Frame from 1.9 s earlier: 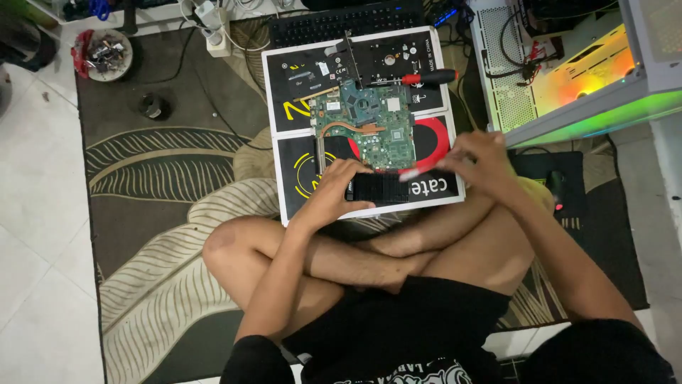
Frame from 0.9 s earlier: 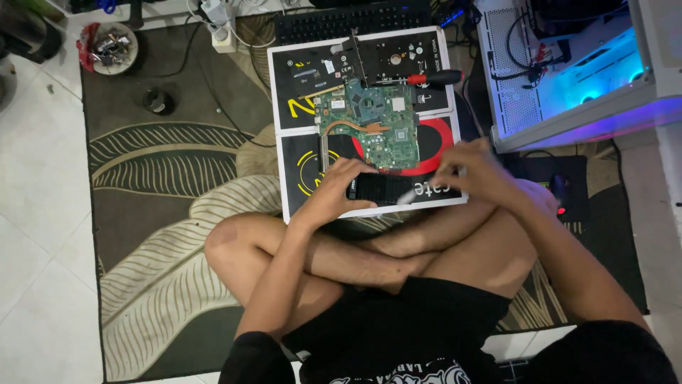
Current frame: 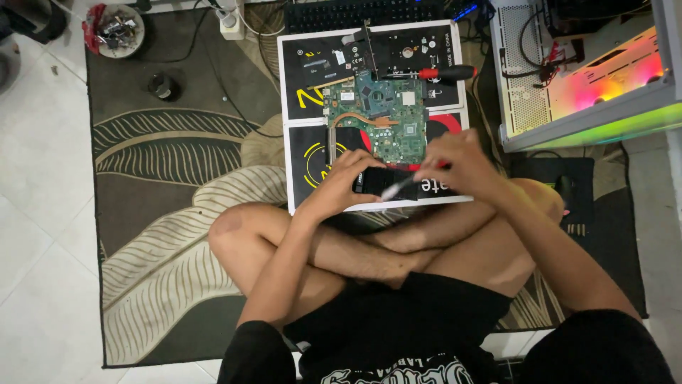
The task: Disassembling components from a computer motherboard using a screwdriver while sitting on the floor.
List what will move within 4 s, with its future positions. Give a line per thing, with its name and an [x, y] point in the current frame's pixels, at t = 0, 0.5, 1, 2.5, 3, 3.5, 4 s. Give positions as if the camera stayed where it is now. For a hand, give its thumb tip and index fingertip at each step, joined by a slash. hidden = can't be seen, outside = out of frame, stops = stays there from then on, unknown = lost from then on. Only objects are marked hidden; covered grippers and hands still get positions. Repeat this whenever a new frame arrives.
toothbrush: [422, 174] [411, 180] [414, 163] [403, 172] [424, 151] [429, 154] [427, 179]
left hand: [381, 204]/[383, 168] [378, 202]/[382, 169] [381, 203]/[382, 169] [379, 204]/[377, 139] [378, 202]/[375, 136] [376, 200]/[379, 141] [380, 199]/[383, 146]
right hand: [413, 180]/[426, 168] [405, 187]/[416, 173] [410, 165]/[424, 157] [397, 178]/[412, 167] [416, 153]/[438, 150] [425, 155]/[446, 154] [421, 182]/[436, 172]

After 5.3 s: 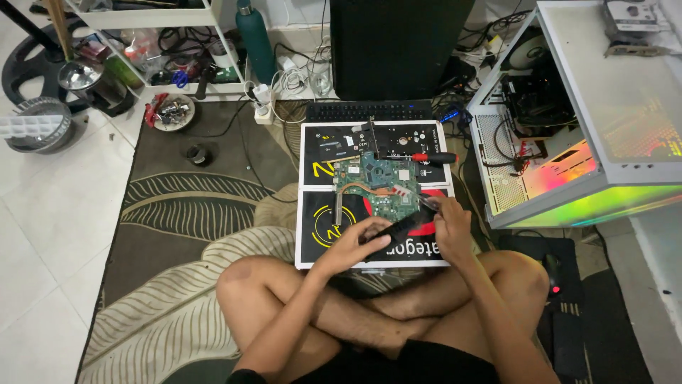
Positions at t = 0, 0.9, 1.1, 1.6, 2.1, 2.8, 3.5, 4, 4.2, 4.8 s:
black finned heatsink: [399, 229] [370, 233] [370, 228] [365, 232] [365, 234] [368, 234] [372, 238] [368, 237] [365, 237] [368, 242]
toothbrush: [425, 205] [416, 237] [398, 256] [394, 268] [404, 250] [398, 260] [397, 255] [390, 263] [413, 227] [400, 241]
left hand: [389, 242]/[394, 225] [364, 212]/[379, 213] [362, 210]/[370, 208] [359, 209]/[375, 223] [361, 211]/[375, 218] [364, 213]/[373, 209] [368, 215]/[378, 213] [365, 216]/[372, 214] stops
right hand: [436, 214]/[427, 202] [422, 242]/[416, 242] [403, 257]/[401, 252] [394, 268]/[400, 262] [405, 253]/[407, 254] [399, 266]/[397, 262] [399, 257]/[406, 258] [390, 265]/[398, 261] [414, 239]/[416, 240] [410, 245]/[411, 239]

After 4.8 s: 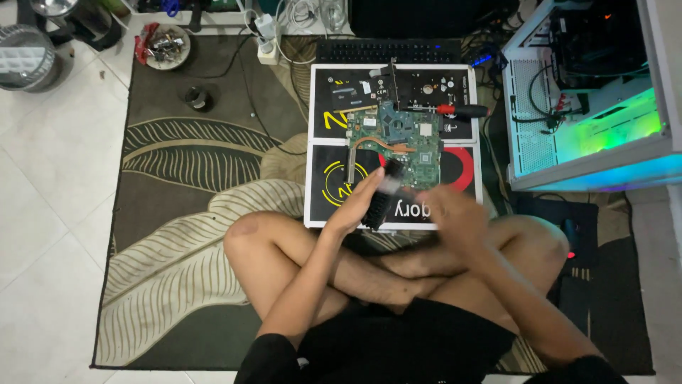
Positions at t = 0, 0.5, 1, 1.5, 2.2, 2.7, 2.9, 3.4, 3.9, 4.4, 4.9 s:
toothbrush: [418, 197] [425, 188] [408, 217] [427, 188] [411, 218] [433, 190] [425, 192] [404, 221] [419, 196] [425, 208] [419, 207]
left hand: [382, 171]/[387, 167] [381, 168]/[391, 164] [380, 171]/[391, 166] [383, 169]/[388, 165] [387, 173]/[386, 167] [384, 172]/[387, 168] [389, 170]/[396, 169] [385, 171]/[392, 169] [378, 172]/[394, 181] [378, 175]/[389, 173] [376, 176]/[389, 176]
right hand: [428, 202]/[430, 195] [434, 188]/[438, 188] [402, 218]/[414, 212] [435, 191]/[439, 189] [411, 220]/[422, 217] [440, 198]/[445, 192] [434, 209]/[439, 197] [405, 222]/[414, 219] [426, 205]/[430, 200] [424, 212]/[433, 211] [425, 213]/[427, 213]

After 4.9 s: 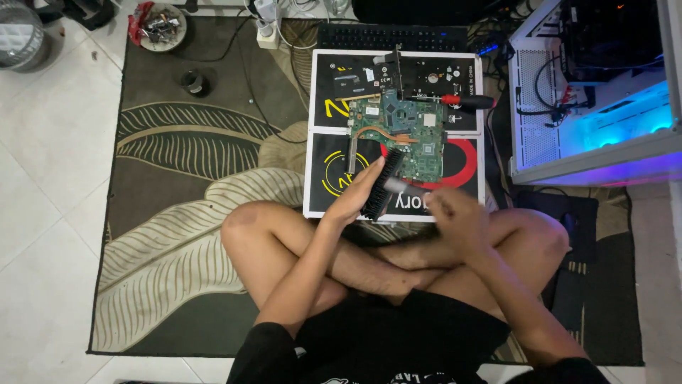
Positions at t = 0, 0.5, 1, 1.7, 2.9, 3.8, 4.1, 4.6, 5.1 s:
black finned heatsink: [382, 185] [387, 185] [393, 187] [392, 186] [400, 165] [395, 175] [388, 173] stops
toothbrush: [423, 195] [409, 209] [410, 211] [449, 173] [460, 155] [451, 160] [449, 160] [447, 161] [424, 203]
left hand: [380, 163]/[393, 163] [384, 163]/[388, 158] [393, 163]/[396, 159] [392, 161]/[394, 157] [392, 152]/[400, 139] [408, 169]/[407, 157] [386, 154]/[394, 153] [374, 144]/[403, 155] [378, 151]/[394, 151]
right hand: [429, 201]/[431, 202] [410, 208]/[416, 208] [411, 210]/[418, 214] [447, 178]/[458, 190] [464, 167]/[452, 163] [449, 166]/[446, 171] [447, 166]/[445, 171] [445, 167]/[444, 173] [419, 199]/[424, 206]

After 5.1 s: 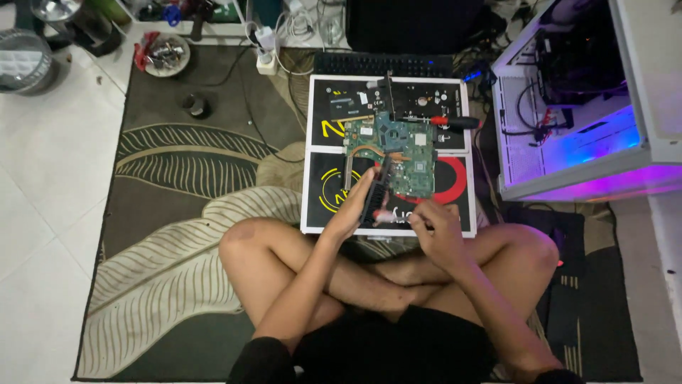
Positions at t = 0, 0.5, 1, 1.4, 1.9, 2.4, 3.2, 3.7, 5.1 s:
black finned heatsink: [375, 194] [383, 202] [382, 203] [383, 200] [383, 202] [382, 200] [380, 197] [383, 198] [387, 201]
toothbrush: [413, 220] [416, 215] [415, 208] [403, 229] [437, 187] [414, 207] [410, 216] [411, 222] [424, 198]
left hand: [369, 172]/[383, 171] [378, 186]/[393, 180] [375, 186]/[389, 181] [376, 186]/[391, 181] [377, 186]/[390, 181] [376, 186]/[389, 180] [376, 181]/[388, 175] [379, 180]/[392, 175] [384, 184]/[396, 177]
right hand: [408, 216]/[413, 223] [401, 219]/[432, 216] [401, 207]/[436, 214] [390, 231]/[422, 229] [427, 187]/[453, 198] [406, 208]/[428, 216] [400, 217]/[426, 221] [400, 222]/[424, 220] [421, 196]/[435, 211]

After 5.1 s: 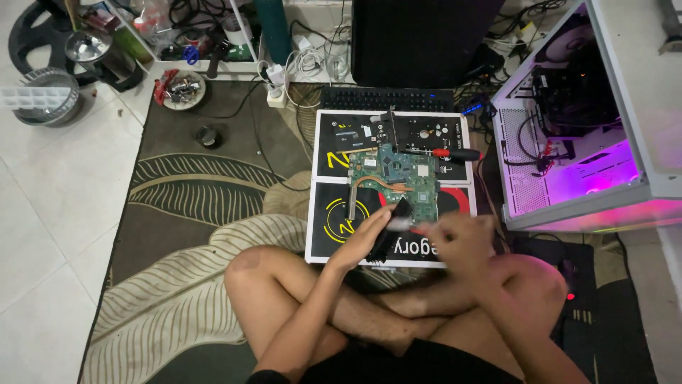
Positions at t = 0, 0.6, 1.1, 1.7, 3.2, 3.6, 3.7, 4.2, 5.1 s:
toothbrush: [426, 228] [415, 248] [433, 222] [417, 233] [435, 224] [444, 216] [447, 211] [433, 216] [436, 218]
left hand: [386, 214]/[398, 207] [386, 209]/[398, 206] [380, 206]/[398, 205] [382, 206]/[394, 203] [385, 213]/[401, 209] [388, 222]/[397, 206] [396, 229]/[395, 210] [383, 192]/[383, 197] [380, 210]/[400, 211]
right hand: [423, 226]/[438, 241] [400, 248]/[426, 251] [421, 221]/[446, 234] [413, 235]/[434, 248] [431, 218]/[448, 234] [437, 213]/[451, 229] [443, 214]/[448, 230] [430, 221]/[427, 226] [429, 215]/[452, 221]

